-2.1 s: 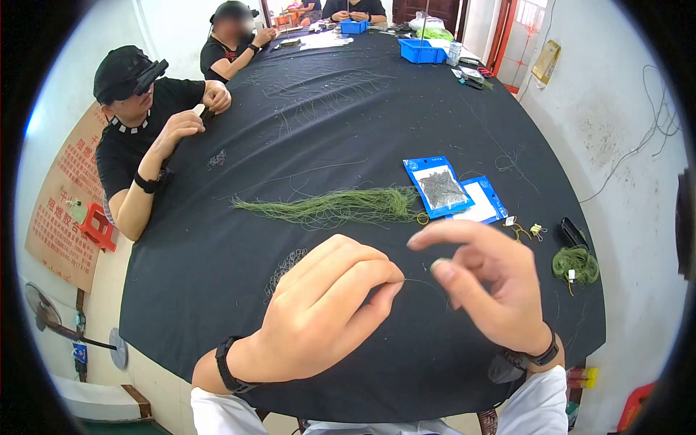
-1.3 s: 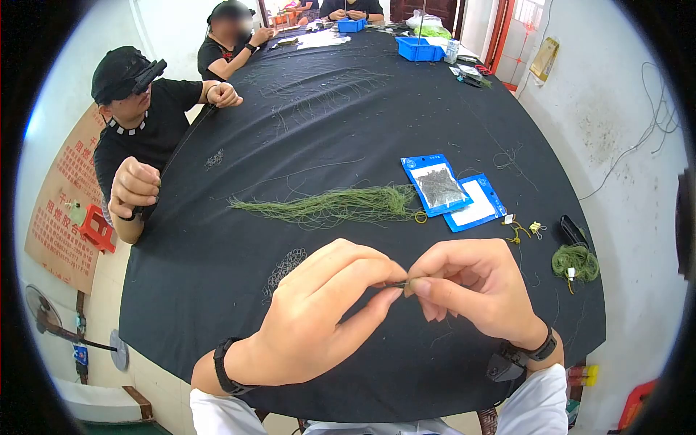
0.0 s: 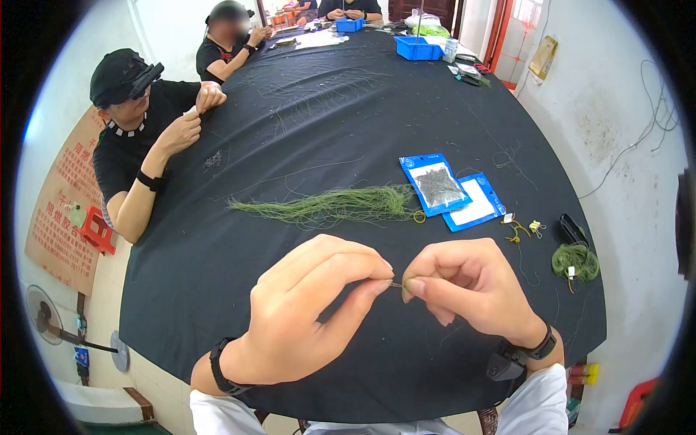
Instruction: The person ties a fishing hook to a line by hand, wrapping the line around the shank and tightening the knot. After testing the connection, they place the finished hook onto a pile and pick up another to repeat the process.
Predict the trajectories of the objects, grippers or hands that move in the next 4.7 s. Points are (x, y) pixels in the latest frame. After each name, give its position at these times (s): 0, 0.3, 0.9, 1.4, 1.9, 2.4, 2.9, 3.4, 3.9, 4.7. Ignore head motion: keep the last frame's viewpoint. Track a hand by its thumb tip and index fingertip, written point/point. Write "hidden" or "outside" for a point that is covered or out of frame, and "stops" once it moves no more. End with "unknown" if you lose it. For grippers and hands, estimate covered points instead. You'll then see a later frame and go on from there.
left hand: (377, 286)/(383, 271) (387, 295)/(394, 282) (379, 285)/(382, 272) (386, 289)/(390, 278) (387, 293)/(395, 280) (382, 296)/(394, 279) (395, 296)/(399, 281) (389, 286)/(391, 282) (383, 292)/(393, 285) (385, 293)/(386, 285)
right hand: (416, 285)/(409, 294) (413, 286)/(407, 294) (425, 279)/(422, 271) (411, 287)/(409, 285) (416, 281)/(406, 291) (427, 277)/(414, 287) (419, 285)/(411, 289) (416, 285)/(409, 291) (419, 287)/(407, 292) (411, 290)/(403, 293)

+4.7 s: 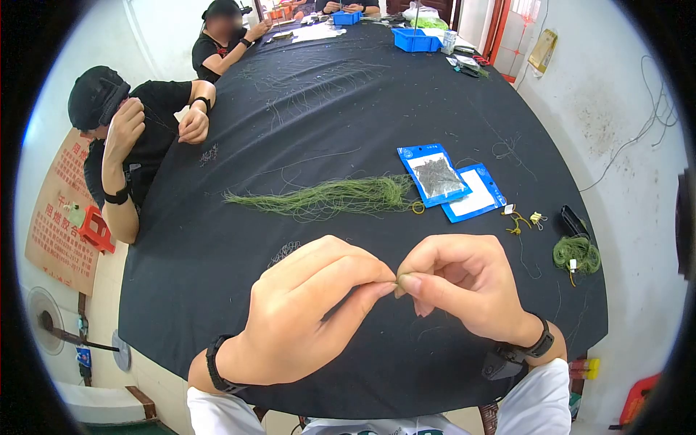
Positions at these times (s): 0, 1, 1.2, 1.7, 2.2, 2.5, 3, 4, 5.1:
green fishing line strand: (398, 283) (425, 271) (424, 289) (395, 299) (409, 302) (412, 302) (406, 262) (397, 326) (390, 247)
small metal fishing hook: hidden (392, 264) (397, 272) (395, 273) (394, 276) (396, 272) (390, 261) (379, 262) (373, 240)
left hand: (381, 286)/(381, 277) (371, 265)/(375, 256) (379, 269)/(390, 264) (377, 266)/(385, 268) (373, 265)/(382, 267) (377, 268)/(384, 266) (372, 262)/(380, 257) (362, 260)/(375, 254) (354, 245)/(356, 238)
right hand: (408, 283)/(400, 286) (452, 271)/(452, 262) (430, 279)/(432, 267) (411, 284)/(409, 266) (413, 298)/(400, 275) (408, 296)/(407, 278) (438, 240)/(434, 227) (356, 301)/(351, 310) (403, 277)/(401, 263)

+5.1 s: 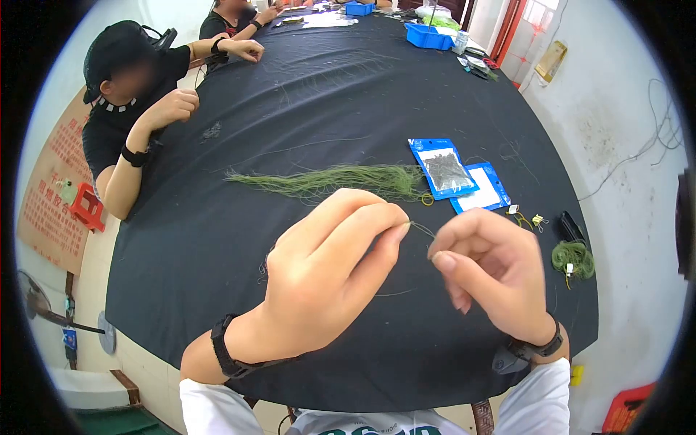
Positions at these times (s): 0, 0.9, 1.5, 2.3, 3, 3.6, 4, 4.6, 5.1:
green fishing line strand: (426, 232) (469, 286) (440, 269) (430, 255) (410, 232) (428, 256) (431, 252) (413, 237) (409, 240)
small metal fishing hook: (411, 223) (427, 249) (412, 219) (409, 214) (408, 214) (421, 230) (421, 231) (407, 216) (409, 218)
left hand: (389, 228)/(395, 220) (409, 246)/(410, 248) (394, 212)/(400, 223) (394, 214)/(399, 206) (381, 224)/(387, 212) (397, 233)/(400, 227) (393, 239)/(398, 229) (382, 224)/(386, 212) (386, 222)/(389, 214)
right hand: (436, 263)/(434, 250) (471, 215)/(450, 232) (441, 234)/(418, 241) (438, 232)/(435, 202) (422, 251)/(420, 238) (440, 235)/(442, 225) (444, 232)/(440, 222) (419, 261)/(418, 249) (419, 273)/(423, 258)

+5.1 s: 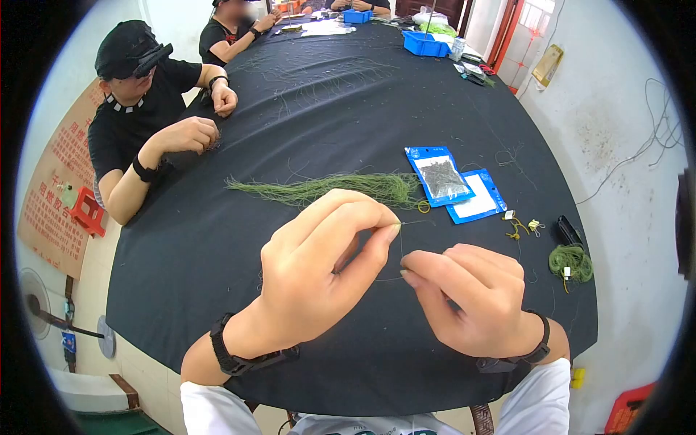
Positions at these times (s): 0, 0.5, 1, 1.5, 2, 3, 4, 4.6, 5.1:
green fishing line strand: (401, 246) (428, 253) (435, 246) (430, 238) (434, 273) (432, 255) (439, 278) (425, 264) (433, 263)
small metal fishing hook: (401, 224) (418, 248) (416, 246) (410, 236) (426, 271) (418, 253) (431, 275) (425, 264) (420, 255)
left hand: (380, 229)/(382, 221) (392, 249)/(402, 240) (387, 253)/(391, 243) (387, 241)/(390, 231) (409, 274)/(414, 262) (396, 255)/(405, 247) (413, 278)/(422, 265) (404, 268)/(412, 258) (396, 257)/(407, 250)
right hand: (412, 277)/(416, 262) (451, 268)/(457, 247) (463, 251)/(464, 242) (425, 285)/(425, 275) (448, 240)/(447, 228) (418, 291)/(408, 276) (436, 242)/(427, 234) (425, 259)/(416, 251) (427, 292)/(412, 275)

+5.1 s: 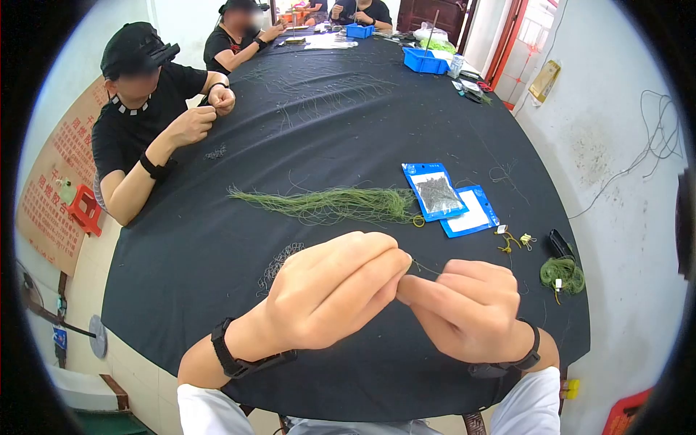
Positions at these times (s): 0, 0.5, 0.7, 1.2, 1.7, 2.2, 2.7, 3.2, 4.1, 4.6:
green fishing line strand: (425, 269) (428, 283) (428, 279) (425, 273) (426, 281) (431, 279) (431, 289) (427, 281) (431, 285) (437, 291)
small metal fishing hook: (413, 261) (424, 282) (423, 276) (424, 278) (424, 281) (425, 279) (427, 288) (424, 278) (424, 283) (431, 291)
left hand: (391, 263)/(401, 256) (400, 287)/(415, 278) (401, 283)/(417, 273) (398, 278)/(415, 266) (400, 279)/(411, 271) (399, 280)/(415, 273) (404, 289)/(416, 281) (401, 280)/(415, 274) (400, 285)/(413, 279) (406, 293)/(418, 287)
right hand: (419, 296)/(406, 279) (433, 248)/(428, 239) (430, 254)/(423, 249) (426, 267)/(416, 260) (415, 283)/(412, 267) (449, 298)/(440, 282) (426, 274)/(420, 264) (441, 284)/(442, 267) (425, 274)/(421, 261) (454, 271)/(457, 252)

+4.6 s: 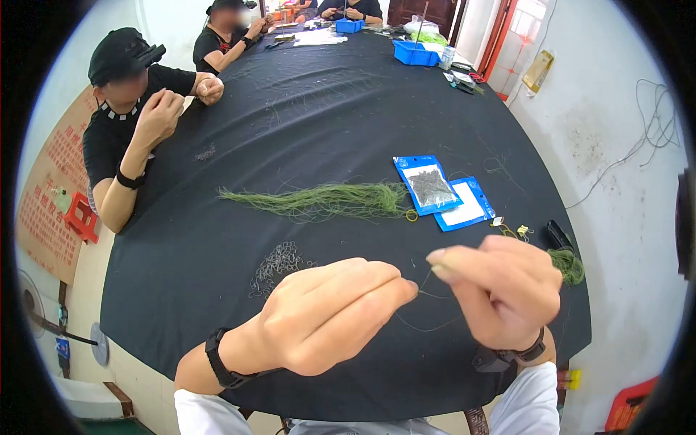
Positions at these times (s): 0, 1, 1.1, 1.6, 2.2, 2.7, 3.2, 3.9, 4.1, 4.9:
green fishing line strand: (425, 290) (409, 272) (407, 273) (416, 254) (398, 262) (395, 270) (393, 248) (418, 225) (419, 224) (386, 218)
small metal fishing hook: (419, 290) (407, 269) (407, 270) (426, 251) (397, 260) (393, 261) (389, 249) (383, 251) (382, 251) (370, 228)
left hand: (393, 293)/(404, 286) (382, 268)/(391, 263) (385, 267)/(395, 260) (386, 271)/(398, 258) (386, 270)/(383, 261) (375, 264)/(378, 256) (381, 254)/(380, 247) (381, 251)/(378, 250) (378, 252)/(376, 251) (366, 227)/(366, 228)
right hand: (443, 268)/(446, 249) (419, 270)/(424, 262) (417, 272)/(420, 262) (442, 241)/(429, 246) (405, 261)/(402, 259) (404, 259)/(401, 258) (427, 233)/(413, 235) (552, 144)/(537, 124) (559, 142)/(547, 125) (539, 139)/(538, 127)

